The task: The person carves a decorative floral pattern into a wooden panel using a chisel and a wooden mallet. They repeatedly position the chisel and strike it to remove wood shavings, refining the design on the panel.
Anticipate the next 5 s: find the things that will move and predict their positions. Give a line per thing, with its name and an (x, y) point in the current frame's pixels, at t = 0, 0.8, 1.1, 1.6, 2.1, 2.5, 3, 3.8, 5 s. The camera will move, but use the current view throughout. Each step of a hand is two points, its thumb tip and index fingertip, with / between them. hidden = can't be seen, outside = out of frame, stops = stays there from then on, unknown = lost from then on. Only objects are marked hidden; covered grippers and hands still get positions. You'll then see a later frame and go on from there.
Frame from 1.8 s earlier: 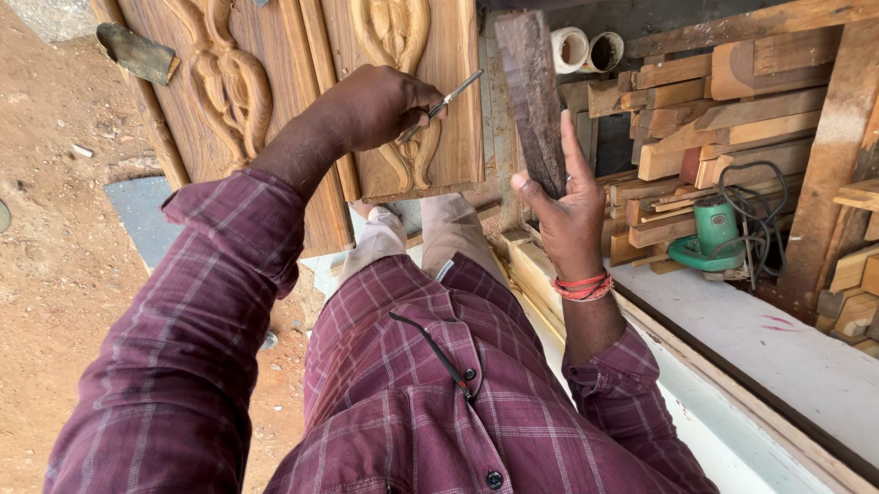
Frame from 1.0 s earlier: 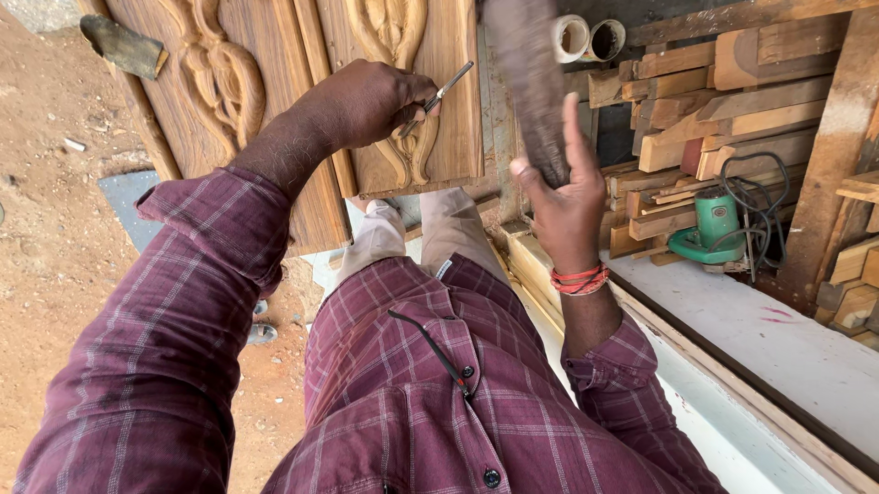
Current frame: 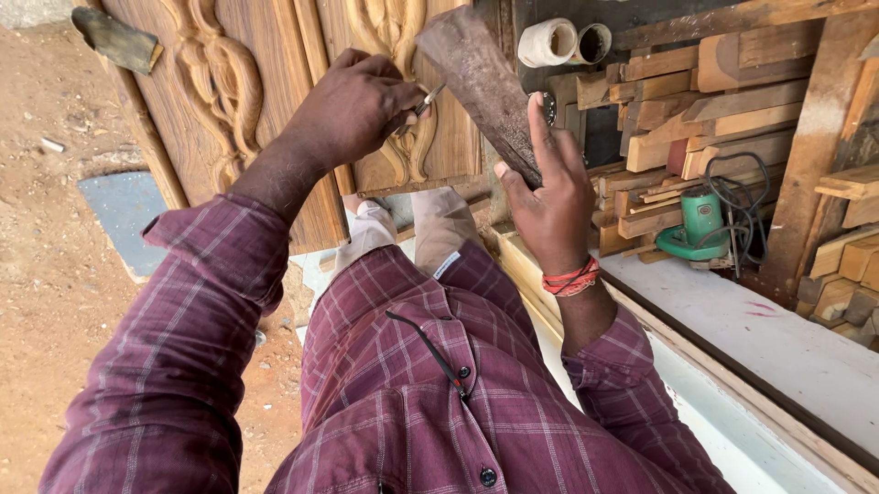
thin metal chisel: (426, 102) (401, 110) (394, 112) (387, 125) (381, 136) (347, 53) (383, 58) (396, 35) (400, 46)
dark wooden mallet: (492, 99) (467, 110) (457, 95) (456, 129) (529, 126) (545, 105) (545, 54) (545, 47) outside
left hand: (414, 122)/(424, 97) (403, 123)/(400, 106) (400, 124)/(399, 112) (382, 140)/(381, 128) (389, 147)/(381, 140) (360, 78)/(353, 70) (392, 74)/(388, 55) (394, 57)/(384, 42) (398, 67)/(389, 55)
right hand: (505, 164)/(549, 96) (493, 167)/(512, 94) (490, 157)/(503, 73) (502, 162)/(467, 102) (524, 188)/(565, 115) (539, 169)/(573, 96) (563, 111)/(574, 27) (549, 125)/(572, 40) (481, 19)/outside

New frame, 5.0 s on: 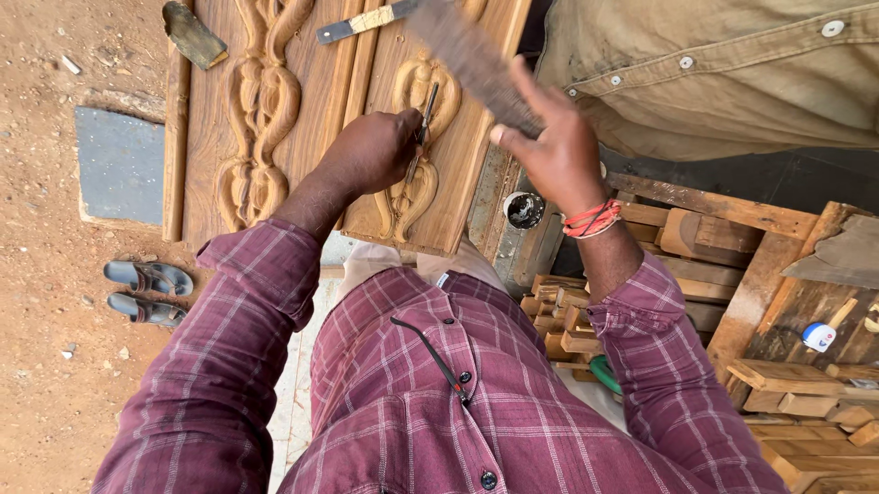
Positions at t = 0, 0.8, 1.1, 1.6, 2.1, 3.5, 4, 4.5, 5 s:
dark wooden mallet: (488, 75) (486, 86) (491, 96) (490, 113) (486, 120) (535, 160) (524, 136) (526, 106) (519, 96)
left hand: (414, 147)/(410, 135) (413, 147)/(408, 138) (411, 157)/(409, 150) (413, 154)/(408, 140) (412, 167)/(405, 152) (417, 142)/(416, 135) (421, 147)/(419, 134) stops
right hand: (491, 142)/(508, 66) (498, 149)/(517, 71) (500, 162)/(524, 82) (496, 181)/(522, 103) (494, 192)/(523, 116) (522, 217)/(563, 160) (518, 195)/(550, 137) (524, 170)/(557, 106) (511, 153)/(550, 82)

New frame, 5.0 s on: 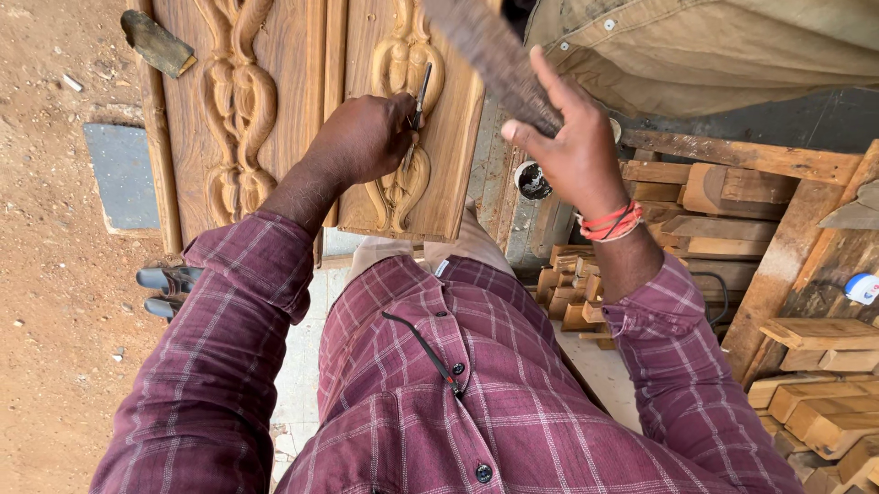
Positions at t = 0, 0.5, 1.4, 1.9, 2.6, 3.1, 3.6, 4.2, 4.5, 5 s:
thin metal chisel: (416, 115) (420, 114) (415, 116) (410, 118) (401, 142) (386, 187) (424, 214) (430, 216) stops
dark wooden mallet: (501, 66) (494, 72) (500, 69) (482, 78) (498, 73) (522, 218) (539, 224) (494, 305) (479, 310) (489, 318)
left hand: (410, 136)/(403, 121) (411, 135)/(405, 122) (408, 133)/(403, 122) (407, 137)/(400, 123) (400, 146)/(394, 137) (392, 188)/(394, 187) (426, 220)/(436, 220) (464, 257)/(454, 252) (461, 260)/(450, 255) (468, 257)/(454, 253)
right hand: (499, 129)/(534, 45) (504, 143)/(523, 58) (508, 133)/(529, 38) (511, 144)/(513, 51) (516, 141)/(534, 52) (516, 258)/(536, 207) (536, 262)/(538, 220) (484, 321)/(490, 302) (452, 326)/(479, 306) (452, 327)/(489, 314)

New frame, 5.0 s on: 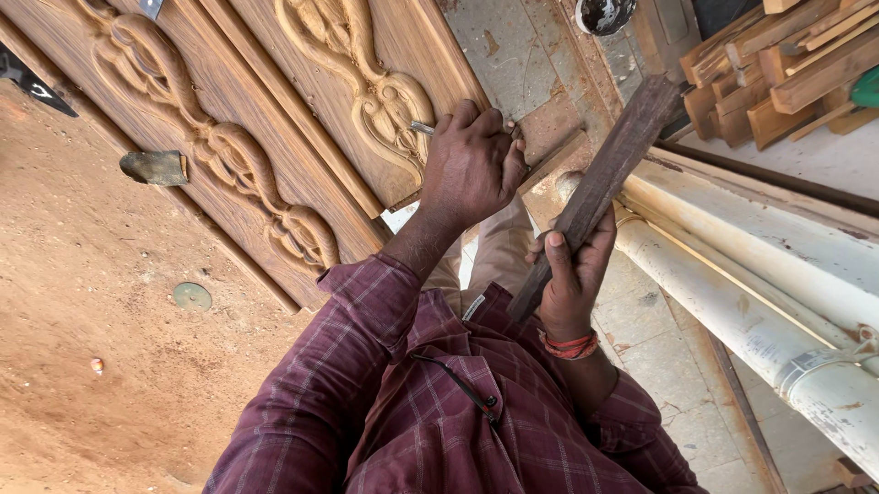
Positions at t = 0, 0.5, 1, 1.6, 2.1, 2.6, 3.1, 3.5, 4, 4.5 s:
thin metal chisel: (450, 137) (450, 137) (452, 135) (448, 137) (453, 142) (450, 137) (455, 148) (453, 148) (444, 140) (312, 107)
dark wooden mallet: (595, 196) (575, 195) (541, 195) (551, 196) (529, 192) (553, 194) (527, 188) (537, 188) (515, 184) (599, 192)
left hand: (518, 147)/(506, 155) (517, 145)/(509, 151) (517, 133)/(500, 154) (515, 135)/(497, 154) (510, 147)/(500, 154) (506, 150)/(497, 157) (500, 155)/(493, 159) (494, 155)/(488, 164) (488, 148)/(482, 162) (328, 122)/(340, 116)
right hand: (552, 234)/(595, 192) (530, 234)/(574, 195) (506, 234)/(551, 195) (515, 229)/(555, 194) (499, 235)/(546, 198) (505, 236)/(557, 201) (483, 239)/(542, 209) (487, 236)/(548, 200) (475, 238)/(533, 204) (546, 231)/(620, 193)

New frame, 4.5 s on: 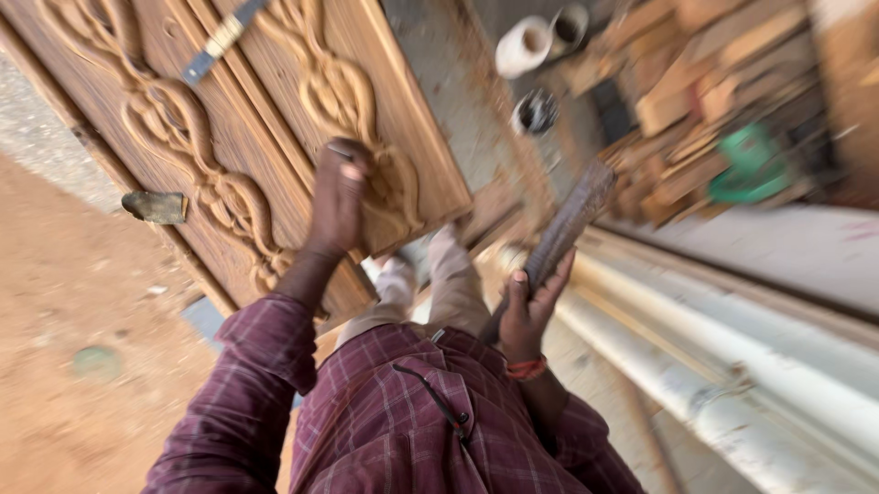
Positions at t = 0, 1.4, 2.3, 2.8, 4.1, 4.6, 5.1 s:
thin metal chisel: (343, 155) (439, 226) (442, 188) (428, 186) (417, 189) (413, 183) (403, 187)
dark wooden mallet: (556, 244) (332, 36) (449, 257) (479, 250) (434, 239) (418, 228) (398, 229)
left hand: (356, 168)/(363, 165) (428, 218)/(417, 219) (427, 185)/(435, 205) (419, 182)/(432, 196) (406, 181)/(421, 200) (403, 179)/(414, 196) (398, 176)/(406, 192)
right hand: (516, 273)/(571, 247) (406, 38)/(325, 15) (408, 189)/(414, 274) (432, 213)/(459, 278) (403, 216)/(433, 264) (385, 208)/(417, 258) (371, 191)/(398, 252)

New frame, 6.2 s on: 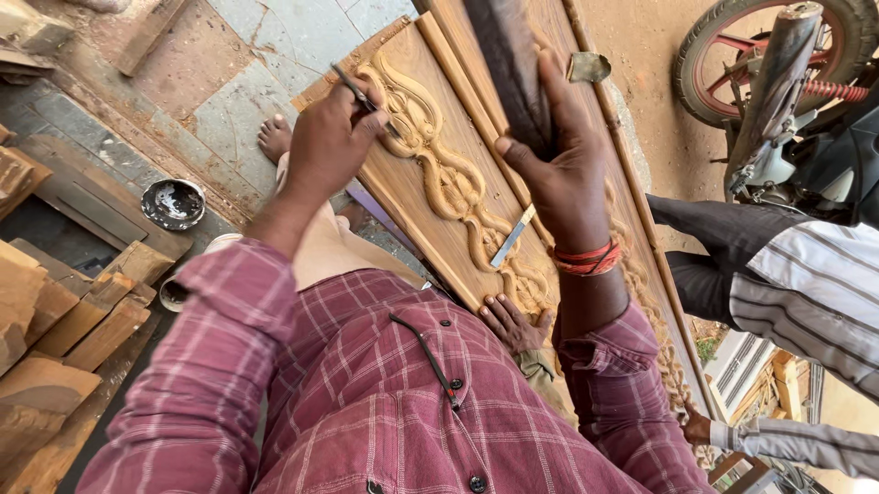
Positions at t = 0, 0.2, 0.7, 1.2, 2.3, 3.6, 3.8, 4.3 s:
thin metal chisel: (365, 100) (344, 80) (359, 86) (380, 90) (385, 66) (384, 85) (380, 83) (375, 88)
dark wooden mallet: (519, 82) (499, 91) (481, 72) (414, 65) (456, 22) (427, 33) (445, 25) (414, 21)
left hand: (375, 98)/(366, 95) (364, 83)/(349, 70) (373, 91)/(360, 82) (388, 91)/(365, 63) (394, 78)/(375, 59) (390, 95)/(373, 70) (389, 95)/(370, 78) (383, 100)/(368, 79)
right hand: (498, 144)/(541, 58) (495, 160)/(535, 75) (483, 152)/(517, 62) (457, 119)/(452, 40) (457, 64)/outside (456, 66)/(436, 1) (450, 59)/outside (444, 59)/outside

